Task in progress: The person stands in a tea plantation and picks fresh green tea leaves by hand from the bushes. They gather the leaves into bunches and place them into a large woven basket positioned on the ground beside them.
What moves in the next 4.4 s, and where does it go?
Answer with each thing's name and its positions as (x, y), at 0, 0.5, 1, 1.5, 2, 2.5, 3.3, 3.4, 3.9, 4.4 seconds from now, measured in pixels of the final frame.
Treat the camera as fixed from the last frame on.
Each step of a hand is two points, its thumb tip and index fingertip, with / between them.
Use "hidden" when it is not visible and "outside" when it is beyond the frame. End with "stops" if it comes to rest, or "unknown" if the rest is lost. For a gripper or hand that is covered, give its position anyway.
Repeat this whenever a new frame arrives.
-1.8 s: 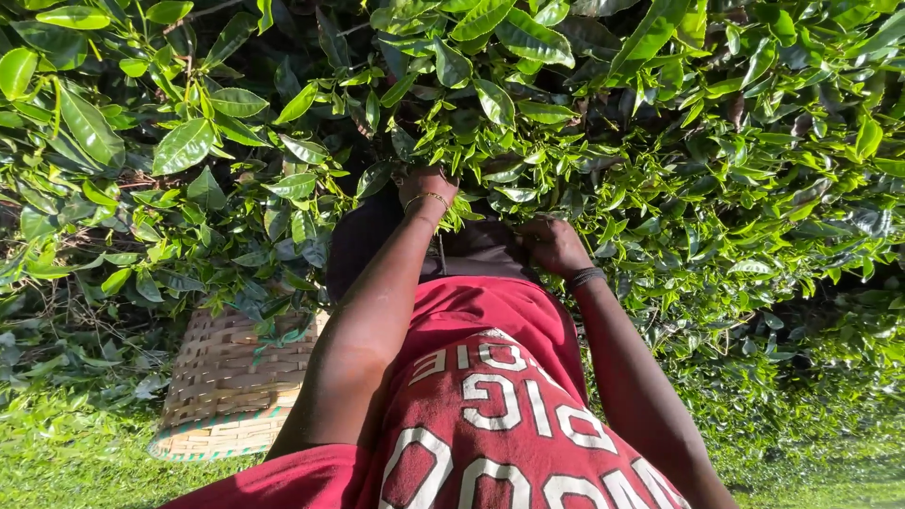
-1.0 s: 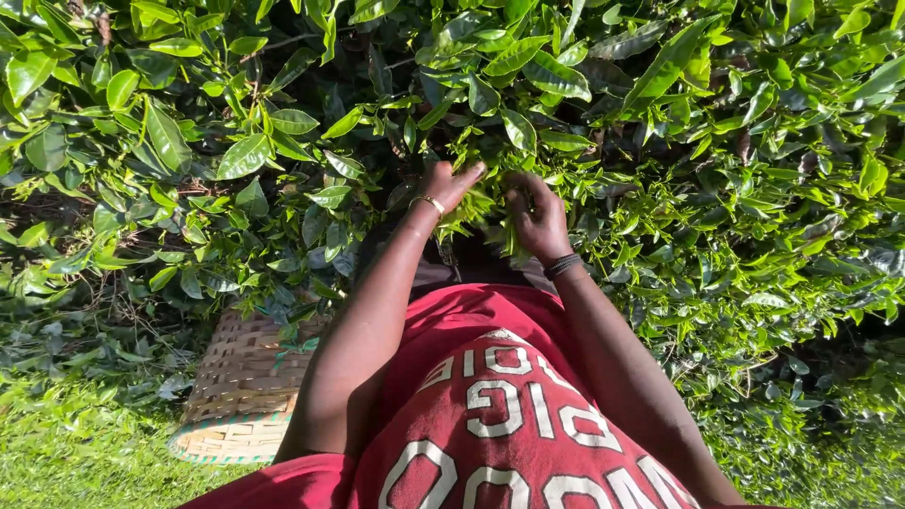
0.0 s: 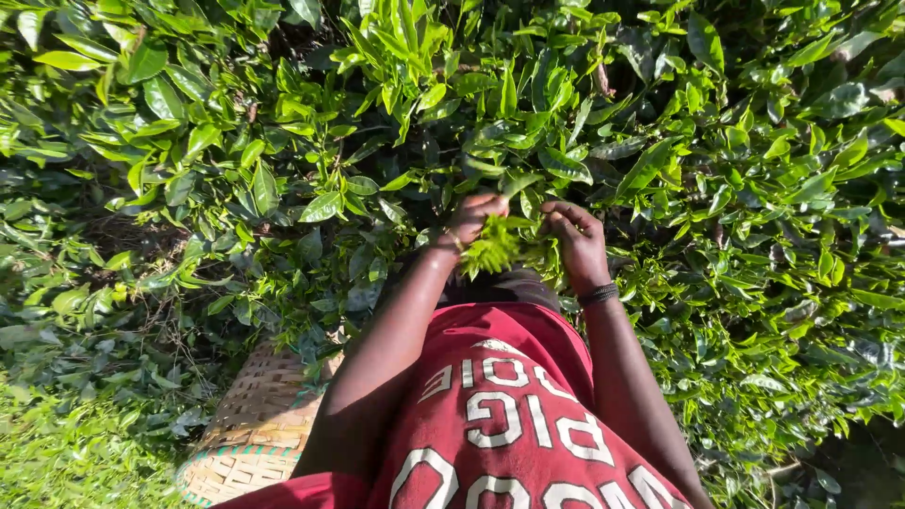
bunch of green tea leaves: (493, 246) (383, 260) (388, 192) (443, 168) (367, 143) (387, 135) (348, 134) (353, 141) (396, 128) (325, 173)
bunch of green tea leaves: (547, 254) (462, 161) (434, 138) (401, 94) (352, 106) (414, 146) (339, 75) (351, 58) (391, 67) (386, 41)
left hand: (504, 195)/(505, 208) (367, 230)/(362, 223) (376, 162)/(377, 151) (441, 118)/(451, 120) (360, 93)/(363, 101) (385, 90)/(373, 89) (346, 82)/(351, 98) (354, 94)/(359, 107) (375, 90)/(362, 80) (314, 132)/(325, 139)
right hand: (551, 211)/(544, 205) (453, 118)/(460, 112) (434, 64)/(449, 92) (384, 12)/(402, 48) (349, 58)/(352, 52) (389, 111)/(409, 101) (333, 25)/(351, 34) (350, 21)/(364, 10) (396, 8)/(406, 7) outside

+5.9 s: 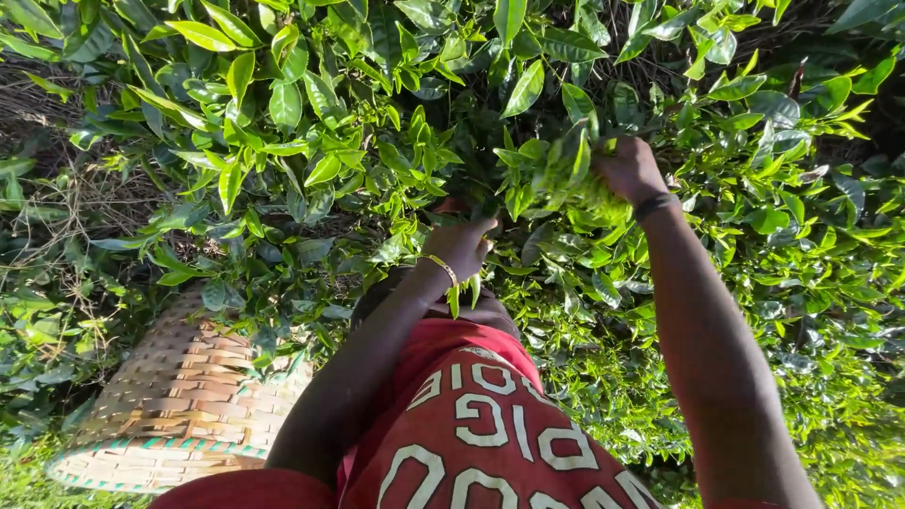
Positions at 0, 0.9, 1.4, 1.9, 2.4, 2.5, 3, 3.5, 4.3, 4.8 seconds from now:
bunch of green tea leaves: (464, 280) (484, 238) (423, 275) (418, 262) (392, 226) (394, 219) (396, 224) (376, 229) (378, 235) (372, 236)
bunch of green tea leaves: (587, 191) (547, 243) (610, 252) (598, 268) (435, 219) (429, 229) (471, 235) (430, 191) (430, 182) (408, 166)
left hand: (488, 246)/(495, 227) (498, 199)/(497, 200) (430, 261)/(429, 249) (416, 227)/(419, 223) (369, 203)/(371, 200) (379, 191)/(378, 192) (374, 170)/(373, 167) (349, 193)/(354, 198) (350, 187)/(357, 193) (340, 190)/(347, 197)
right hand: (594, 163)/(601, 156) (561, 228)/(571, 207) (629, 228)/(636, 209) (583, 242)/(587, 238) (423, 178)/(430, 184) (408, 184)/(416, 186) (453, 200)/(456, 195) (420, 155)/(424, 159) (439, 158)/(441, 166) (409, 139)/(418, 142)

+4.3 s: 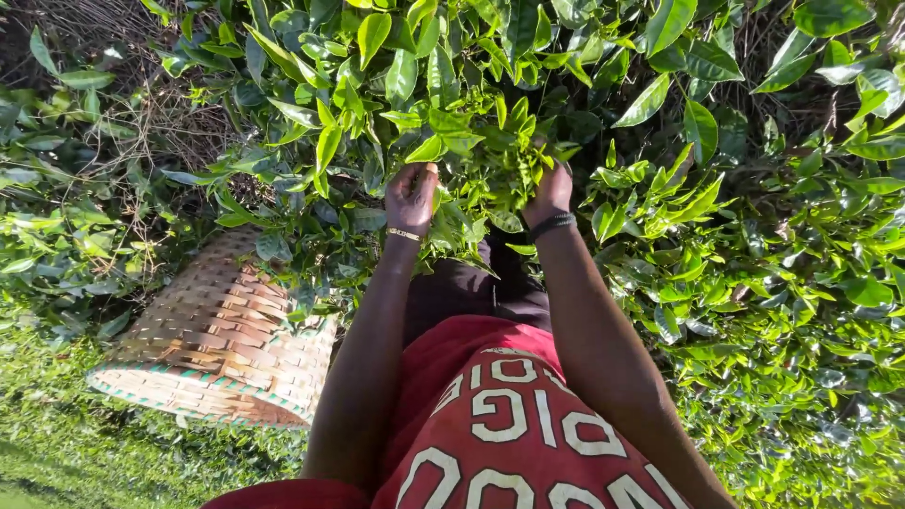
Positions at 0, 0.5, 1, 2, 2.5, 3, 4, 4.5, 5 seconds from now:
bunch of green tea leaves: (450, 222) (445, 222) (405, 174) (373, 154) (388, 180) (420, 199) (462, 193) (451, 176) (479, 106)
bunch of green tea leaves: (515, 177) (497, 156) (532, 148) (572, 178) (514, 158) (546, 161) (532, 112) (529, 136) (526, 127)
left hand: (432, 167)/(437, 173) (423, 168)/(428, 176) (389, 123)/(396, 116) (334, 109)/(348, 114) (372, 125)/(372, 135) (425, 131)/(432, 129) (458, 141)/(464, 129) (430, 124)/(433, 106) (466, 17)/(465, 48)
right hand: (533, 153)/(529, 161) (508, 128)/(512, 132) (509, 126)/(529, 127) (544, 143)/(558, 143) (497, 123)/(508, 129) (524, 123)/(528, 118) (537, 48)/(551, 65) (548, 93)/(548, 82) (538, 69)/(546, 64)

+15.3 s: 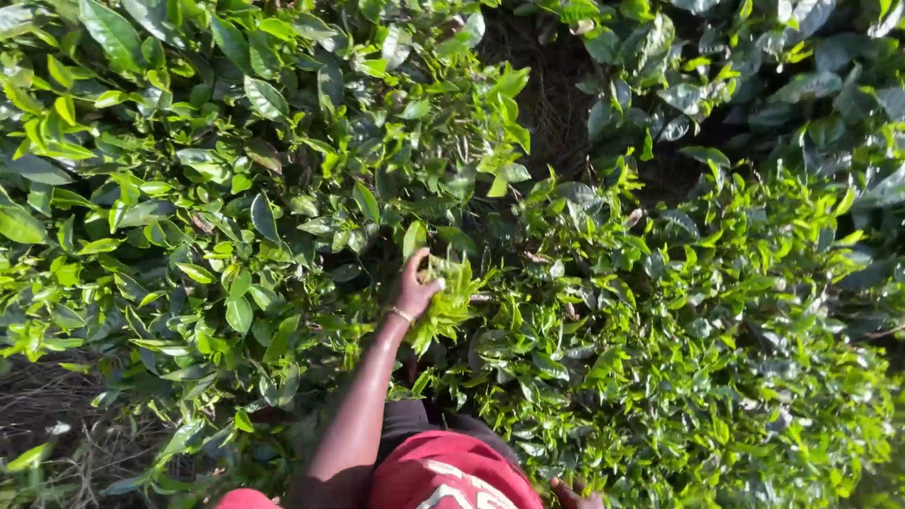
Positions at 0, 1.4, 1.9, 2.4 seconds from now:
bunch of green tea leaves: (445, 297) outside outside outside
bunch of green tea leaves: hidden (525, 446) outside (506, 494)
left hand: (440, 282)/(427, 249) outside unknown
right hand: (552, 480)/(574, 483) (537, 421)/(543, 391) (520, 488)/(522, 470) (510, 472)/(500, 458)

